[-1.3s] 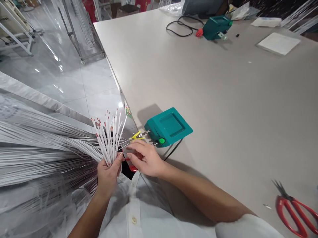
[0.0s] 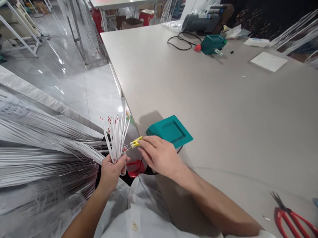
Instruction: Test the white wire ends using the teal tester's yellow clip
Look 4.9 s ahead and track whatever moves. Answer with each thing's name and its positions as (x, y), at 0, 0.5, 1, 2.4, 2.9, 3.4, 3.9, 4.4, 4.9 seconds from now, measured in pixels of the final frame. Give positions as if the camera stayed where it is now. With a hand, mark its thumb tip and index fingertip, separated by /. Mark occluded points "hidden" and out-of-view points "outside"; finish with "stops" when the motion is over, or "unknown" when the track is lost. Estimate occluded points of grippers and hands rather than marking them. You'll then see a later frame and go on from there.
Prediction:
bundle of white wires with red tips: (115, 146) (118, 140) (122, 140) (117, 145) (117, 142) (119, 140) (121, 139) (119, 139) (109, 145)
left hand: (126, 154)/(125, 150) (129, 148)/(128, 141) (132, 149)/(132, 146) (130, 156)/(128, 158) (129, 150)/(127, 144) (132, 149)/(130, 142) (133, 148)/(130, 141) (131, 148)/(128, 142) (124, 154)/(122, 153)
right hand: (141, 149)/(138, 145) (144, 140)/(141, 138) (145, 139)/(144, 141) (131, 152)/(133, 154) (143, 140)/(141, 138) (143, 142)/(144, 137) (143, 141)/(144, 137) (143, 146)/(140, 134) (133, 152)/(127, 150)

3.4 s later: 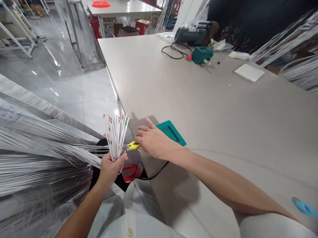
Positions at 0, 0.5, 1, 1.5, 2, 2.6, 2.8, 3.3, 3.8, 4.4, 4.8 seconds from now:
bundle of white wires with red tips: (115, 145) (117, 143) (115, 144) (104, 150) (109, 155) (101, 147) (99, 148) (106, 148) (101, 151) (107, 154) (110, 155)
left hand: (127, 154)/(125, 147) (128, 153)/(126, 146) (126, 153)/(124, 147) (119, 159)/(118, 158) (121, 167)/(121, 166) (112, 152)/(112, 157) (111, 151)/(111, 156) (117, 157)/(115, 151) (114, 156)/(112, 155) (121, 161)/(118, 161) (122, 163)/(120, 163)
right hand: (138, 147)/(140, 142) (138, 146)/(139, 141) (138, 151)/(136, 139) (128, 157)/(123, 155) (121, 166)/(123, 167) (115, 174)/(113, 173) (114, 171)/(113, 171) (114, 163)/(114, 165) (116, 164)/(117, 165) (125, 158)/(121, 159) (124, 158)/(123, 162)

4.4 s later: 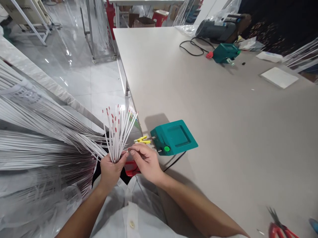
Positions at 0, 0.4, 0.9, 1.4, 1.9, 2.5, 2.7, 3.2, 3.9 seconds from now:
left hand: (128, 154)/(126, 153) (130, 156)/(127, 156) (130, 161)/(129, 158) (126, 158)/(125, 156) (129, 156)/(125, 157) (128, 157)/(125, 158) (127, 157)/(126, 157) stops
right hand: (133, 151)/(129, 151) (132, 151)/(131, 154) (130, 159)/(130, 156) (128, 155)/(126, 156) (132, 152)/(127, 153) (129, 152)/(126, 156) (131, 153)/(127, 156) (135, 156)/(134, 158) (134, 154)/(133, 155)

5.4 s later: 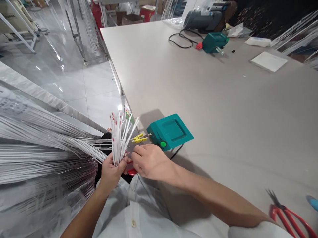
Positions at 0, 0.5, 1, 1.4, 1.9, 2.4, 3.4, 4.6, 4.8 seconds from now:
bundle of white wires with red tips: (118, 149) (118, 137) (121, 137) (121, 137) (111, 141) (116, 147) (116, 143) (115, 148) (113, 148)
left hand: (127, 156)/(125, 158) (129, 146)/(127, 138) (132, 146)/(130, 139) (132, 146)/(130, 140) (126, 149)/(124, 144) (130, 156)/(128, 159) (126, 157)/(123, 155) (129, 156)/(127, 155) (126, 157)/(125, 155)
right hand: (134, 159)/(137, 161) (145, 137)/(143, 136) (144, 136)/(146, 136) (144, 144)/(143, 134) (135, 148)/(133, 138) (129, 151)/(124, 154) (127, 151)/(128, 156) (128, 150)/(126, 154) (130, 150)/(128, 156)

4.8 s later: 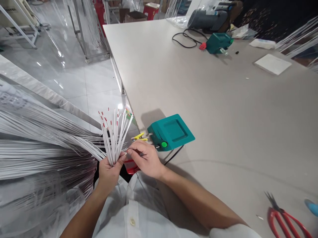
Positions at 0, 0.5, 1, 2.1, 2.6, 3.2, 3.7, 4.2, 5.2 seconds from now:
bundle of white wires with red tips: (113, 147) (119, 150) (110, 147) (110, 148) (117, 149) (114, 148) (113, 143) (118, 136) (121, 137)
left hand: (126, 156)/(125, 154) (128, 164)/(127, 165) (123, 159)/(121, 158) (123, 156)/(123, 156) (126, 160)/(127, 158) (126, 159)/(125, 157) (126, 151)/(124, 145) (130, 145)/(128, 136) (133, 146)/(129, 138)
right hand: (130, 149)/(128, 155) (127, 164)/(125, 164) (124, 157)/(120, 158) (129, 157)/(125, 154) (132, 158)/(133, 162) (129, 155)/(127, 156) (139, 150)/(139, 146) (144, 138)/(141, 136) (143, 143)/(139, 129)

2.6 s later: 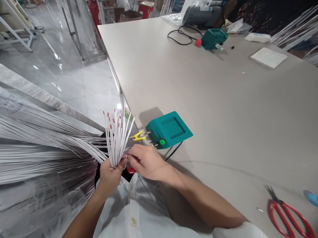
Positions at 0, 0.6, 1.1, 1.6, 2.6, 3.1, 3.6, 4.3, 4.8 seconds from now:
bundle of white wires with red tips: (115, 149) (112, 148) (111, 143) (116, 136) (119, 137) (111, 142) (116, 146) (103, 140) (106, 138)
left hand: (126, 159)/(126, 158) (125, 158)/(124, 156) (125, 151)/(123, 145) (128, 144)/(127, 135) (132, 145)/(128, 137) (126, 151)/(122, 144) (130, 155)/(129, 153) (115, 141)/(116, 147) (117, 146)/(116, 143)
right hand: (131, 157)/(132, 162) (128, 155)/(126, 156) (138, 149)/(137, 145) (143, 137)/(139, 135) (142, 142)/(138, 128) (136, 145)/(132, 138) (130, 151)/(127, 154) (118, 164)/(117, 161) (116, 157)/(119, 157)

